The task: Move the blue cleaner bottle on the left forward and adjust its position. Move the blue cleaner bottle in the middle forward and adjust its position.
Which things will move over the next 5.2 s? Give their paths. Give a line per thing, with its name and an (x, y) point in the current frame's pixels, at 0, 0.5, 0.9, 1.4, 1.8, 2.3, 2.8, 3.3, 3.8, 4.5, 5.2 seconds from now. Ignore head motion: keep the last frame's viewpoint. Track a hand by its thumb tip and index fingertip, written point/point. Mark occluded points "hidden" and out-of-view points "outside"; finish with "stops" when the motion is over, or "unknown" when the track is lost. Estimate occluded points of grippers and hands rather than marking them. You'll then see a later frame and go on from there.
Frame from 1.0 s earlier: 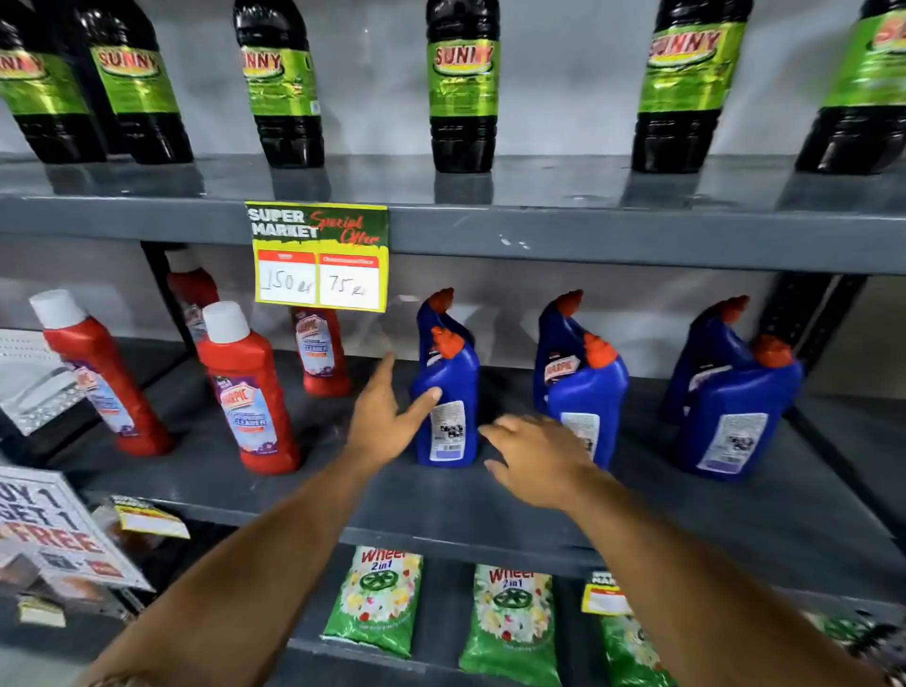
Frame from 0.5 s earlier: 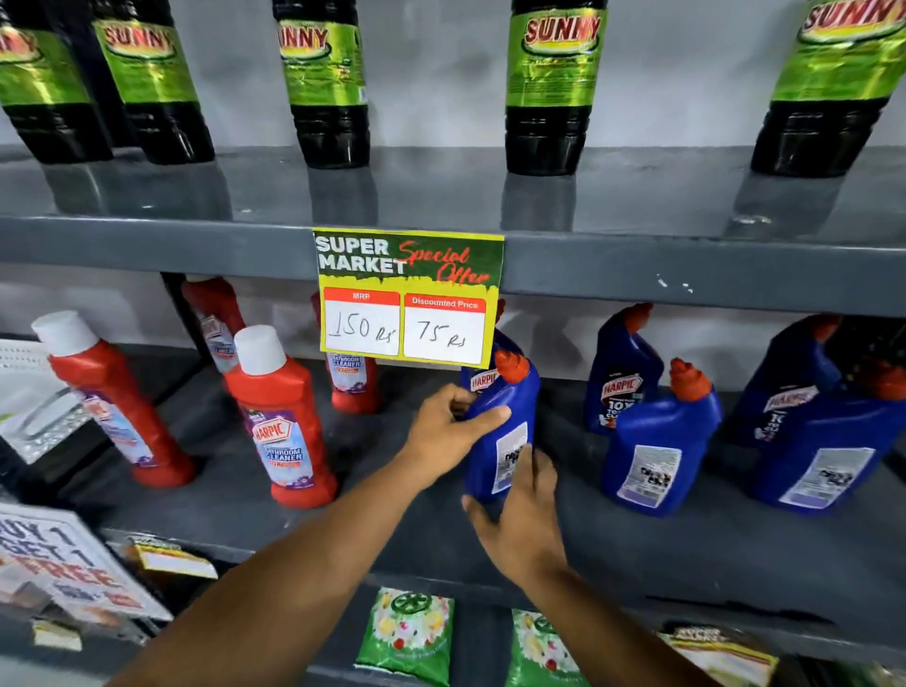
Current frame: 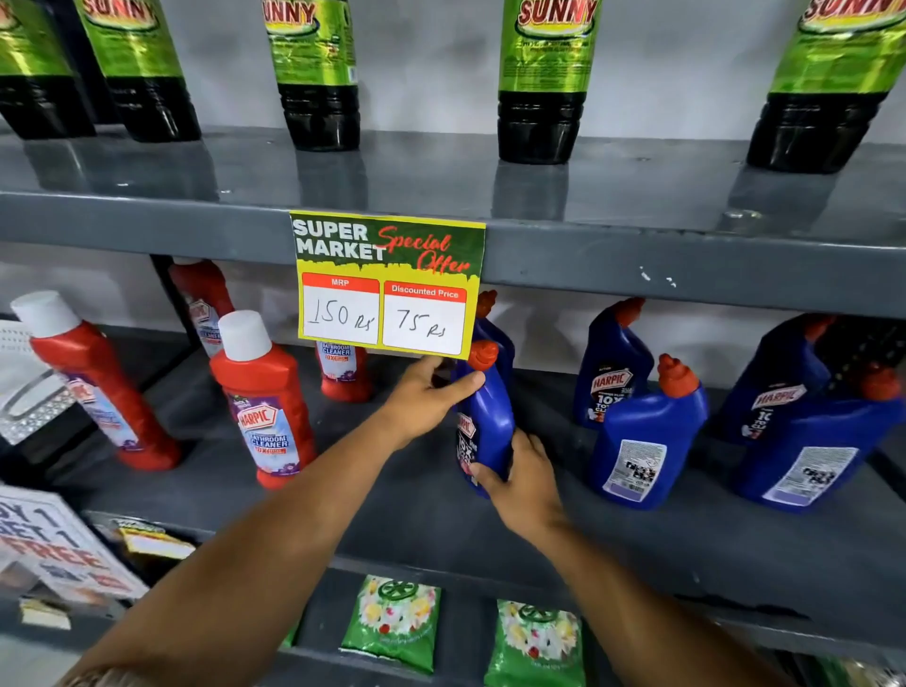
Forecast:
blue Harpic bottle with orange cap: (484, 421) (481, 419) (482, 417) (475, 436) stops
left hand: (485, 375)/(480, 356) (488, 390)/(476, 376) (483, 391)/(478, 384) (476, 408)/(474, 401) (474, 416)/(467, 408) (511, 435)/(470, 410) (659, 421)/(639, 388) (633, 395)/(629, 405) (633, 404)/(605, 379) (809, 431)/(780, 388) (812, 424)/(818, 437)
right hand: (474, 465)/(494, 432) (489, 464)/(499, 427) (491, 475)/(499, 436) (488, 494)/(492, 458) (484, 502)/(488, 462) (540, 489)/(553, 468) (613, 494)/(666, 478) (614, 490)/(637, 459) (631, 481)/(638, 442) (771, 512)/(830, 479) (777, 475)/(820, 468)

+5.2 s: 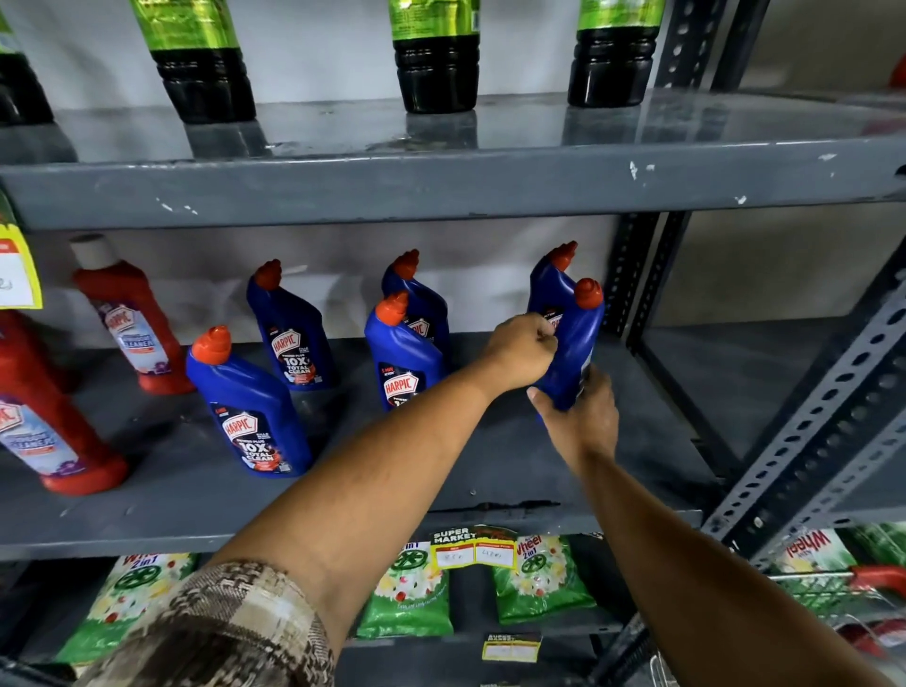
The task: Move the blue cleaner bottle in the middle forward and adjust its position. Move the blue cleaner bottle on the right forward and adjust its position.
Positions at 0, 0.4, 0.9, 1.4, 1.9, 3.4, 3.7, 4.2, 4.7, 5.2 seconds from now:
blue Harpic bottle with orange cap: (403, 363) (403, 363) (403, 363) (403, 363) (402, 370) (410, 398) stops
left hand: (547, 340)/(555, 351) (565, 338)/(549, 304) (554, 329)/(538, 306) (421, 451)/(414, 452) (378, 426)/(397, 393) (227, 446)/(239, 426) (212, 459)/(240, 428) (237, 481)/(234, 454) (512, 436)/(513, 399) (546, 396)/(558, 356)
right hand: (533, 389)/(570, 378) (557, 394)/(570, 372) (573, 394)/(577, 366) (491, 424)/(491, 407) (426, 415)/(434, 375) (291, 477)/(310, 421) (283, 474)/(292, 428) (337, 474)/(347, 436) (559, 432)/(570, 405) (576, 421)/(588, 378)

